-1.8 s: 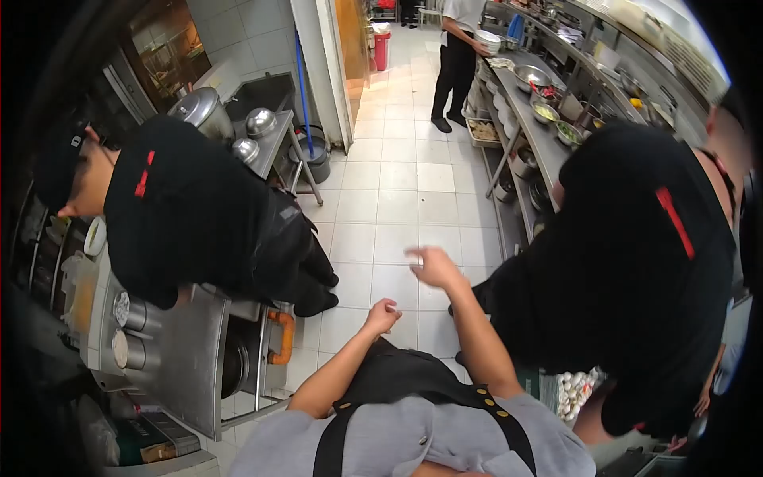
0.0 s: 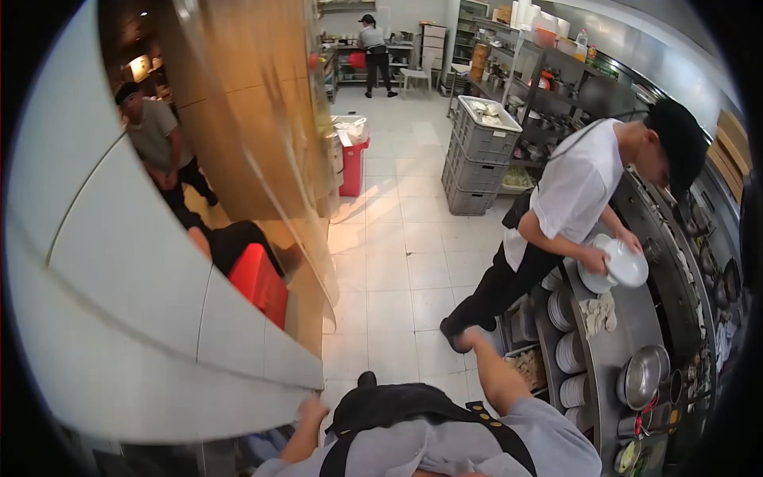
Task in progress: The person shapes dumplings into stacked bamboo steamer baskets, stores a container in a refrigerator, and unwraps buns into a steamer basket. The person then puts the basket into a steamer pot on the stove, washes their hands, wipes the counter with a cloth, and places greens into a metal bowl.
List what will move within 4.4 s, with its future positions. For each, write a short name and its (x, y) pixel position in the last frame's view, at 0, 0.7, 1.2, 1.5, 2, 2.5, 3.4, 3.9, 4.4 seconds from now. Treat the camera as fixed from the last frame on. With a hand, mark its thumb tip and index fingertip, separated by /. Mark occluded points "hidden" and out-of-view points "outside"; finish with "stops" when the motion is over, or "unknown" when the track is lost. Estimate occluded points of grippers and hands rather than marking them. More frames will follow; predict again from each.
left hand: (323, 406)/(318, 398) (343, 234)/(334, 229) (364, 184)/(358, 186) (391, 99)/(386, 98) (384, 134)/(376, 137) (379, 101)/(380, 98) (433, 68)/(432, 70) (464, 75)/(467, 76) (465, 77)/(467, 77)
right hand: (455, 337)/(458, 334) (450, 213)/(447, 214) (432, 155)/(431, 156) (438, 126)/(440, 125) (423, 101)/(425, 103) (429, 89)/(432, 96) (456, 75)/(457, 76) (466, 68)/(469, 72) (473, 72)/(474, 77)

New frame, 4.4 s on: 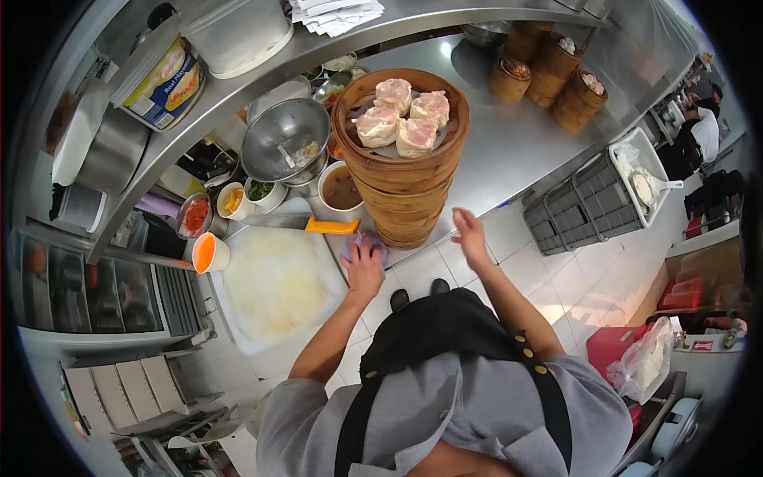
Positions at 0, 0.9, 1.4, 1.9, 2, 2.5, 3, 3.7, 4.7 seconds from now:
purple cloth: (364, 248) (346, 255) stops
tall stack of bamboo steamers with dumplings: (403, 165) (401, 167) (411, 162) (406, 169) (401, 166) (403, 165) (461, 133) (560, 84) (578, 75)
left hand: (377, 259)/(377, 246) (330, 162)/(343, 138) (320, 132)/(349, 97) (318, 156)/(345, 124) (340, 194)/(354, 171) (363, 213)/(371, 196) (426, 173)/(428, 161) (540, 98)/(536, 98) (546, 67)/(545, 66)
right hand: (455, 210)/(451, 207) (464, 148)/(440, 136) (478, 138)/(469, 98) (485, 153)/(467, 117) (473, 168)/(457, 152) (449, 190)/(434, 179) (500, 158)/(484, 150) (580, 112)/(567, 106) (593, 96)/(582, 89)

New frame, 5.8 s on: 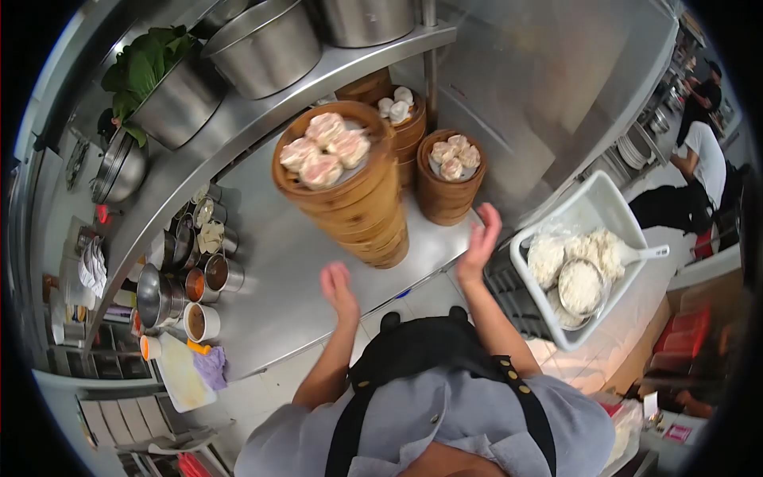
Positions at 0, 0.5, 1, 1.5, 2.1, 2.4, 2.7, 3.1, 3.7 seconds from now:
tall stack of bamboo steamers with dumplings: (348, 191) (348, 191) (348, 191) (348, 191) (348, 191) (348, 191) (348, 191) (364, 226) (362, 216)
medium stack of bamboo steamers with dumplings: (449, 176) (447, 177) (454, 194) (543, 128) (296, 66) (280, 80) (287, 80) (292, 76) (299, 74)
left hand: (336, 263)/(340, 253) (410, 172)/(423, 167) (420, 195)/(434, 191) (475, 116)/(498, 103) (140, 49)/(247, 28) (155, 60)/(246, 63) (175, 94)/(232, 90) (251, 174)/(263, 132) (347, 246)/(346, 231)
right hand: (477, 216)/(484, 197) (490, 152)/(475, 156) (491, 179)/(470, 178) (608, 133)/(574, 107) outside/(310, 7) outside/(311, 35) (370, 33)/(350, 50) (392, 105)/(359, 96) (375, 180)/(381, 87)

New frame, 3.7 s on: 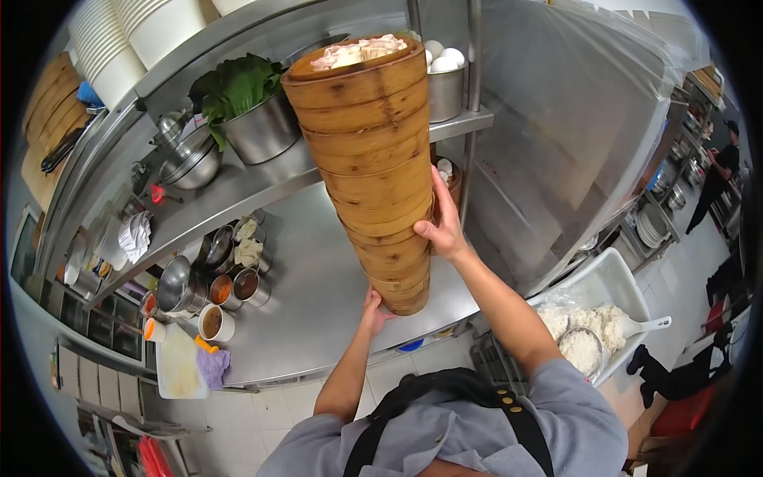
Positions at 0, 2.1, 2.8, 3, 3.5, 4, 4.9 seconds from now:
purple cloth: (213, 366) (213, 366) (343, 316) (406, 280) (413, 275) (434, 279) (444, 336)
tall stack of bamboo steamers with dumplings: (393, 262) (490, 237) stops
medium stack of bamboo steamers with dumplings: (367, 134) (513, 136) stops
short bamboo steamer stack with reddish food: hidden (384, 224) (384, 224) (384, 224) (387, 224) (387, 237) (420, 267)
left hand: (375, 287)/(375, 275) (244, 354)/(239, 353) (358, 323)/(355, 313) (415, 284)/(415, 272) (362, 196)/(376, 198) (368, 206)/(384, 215) (384, 258)/(388, 261)
right hand: (417, 225)/(430, 158) (543, 187)/(543, 173) (499, 282)/(506, 273) (466, 328)/(471, 322) (393, 285)/(393, 277) (419, 289)/(417, 281) (452, 326)/(459, 323)

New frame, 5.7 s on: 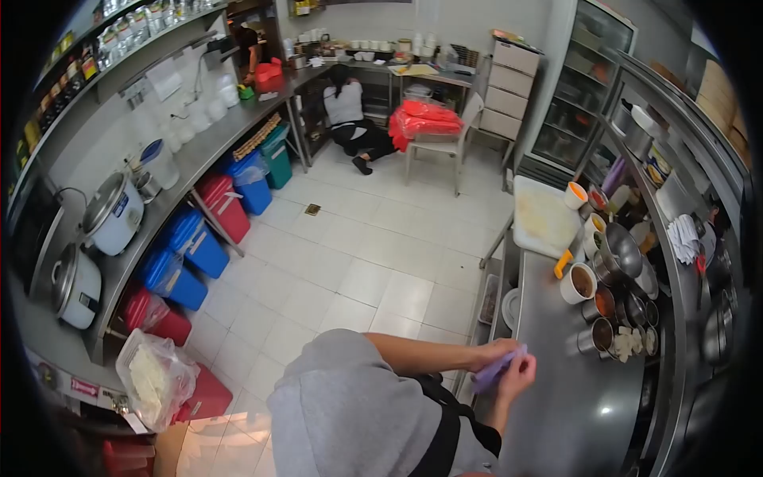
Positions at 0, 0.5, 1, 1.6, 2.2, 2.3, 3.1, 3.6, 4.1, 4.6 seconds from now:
purple cloth: (498, 368) (497, 322) (442, 221) (408, 201) (403, 195) (427, 208) (517, 258) (518, 391) (535, 326) (550, 293)
empty bamboo steamer basket: hidden hidden hidden hidden hidden hidden hidden (639, 58) (649, 45) (551, 183)
left hand: (518, 343)/(524, 351) (511, 303)/(515, 310) (450, 212)/(459, 219) (401, 191)/(413, 194) (407, 190)/(408, 189) (432, 216)/(431, 199) (513, 213)/(526, 209) (631, 50)/(632, 40) (644, 49)/(641, 39) (539, 183)/(546, 181)
right hand: (522, 352)/(522, 350) (497, 319)/(506, 311) (441, 219)/(451, 208) (413, 182)/(416, 173) (435, 199)/(430, 205) (432, 199)/(433, 202) (508, 264)/(511, 261) (524, 381)/(532, 392) (536, 317)/(546, 322) (576, 281)/(587, 286)

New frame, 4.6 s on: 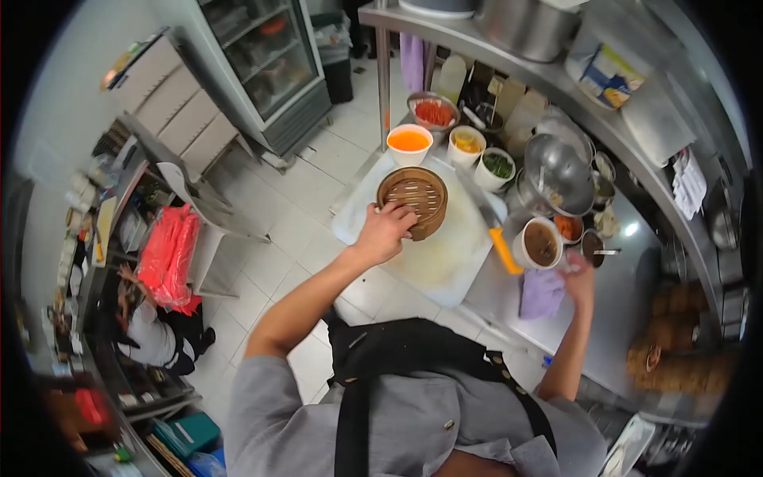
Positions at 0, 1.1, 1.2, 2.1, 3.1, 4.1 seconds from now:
glass refrigerator door: (260, 57) (260, 57) (260, 57) outside outside outside
plastic-wrapped white buns: hidden hidden hidden hidden outside (280, 28)
left hand: (407, 231)/(412, 218) (245, 206)/(245, 211) (247, 203)/(246, 206) outside outside (269, 26)/(271, 29)
right hand: (560, 267)/(569, 252) (298, 86)/(297, 81) (296, 63)/(294, 59) outside outside (275, 14)/(269, 8)

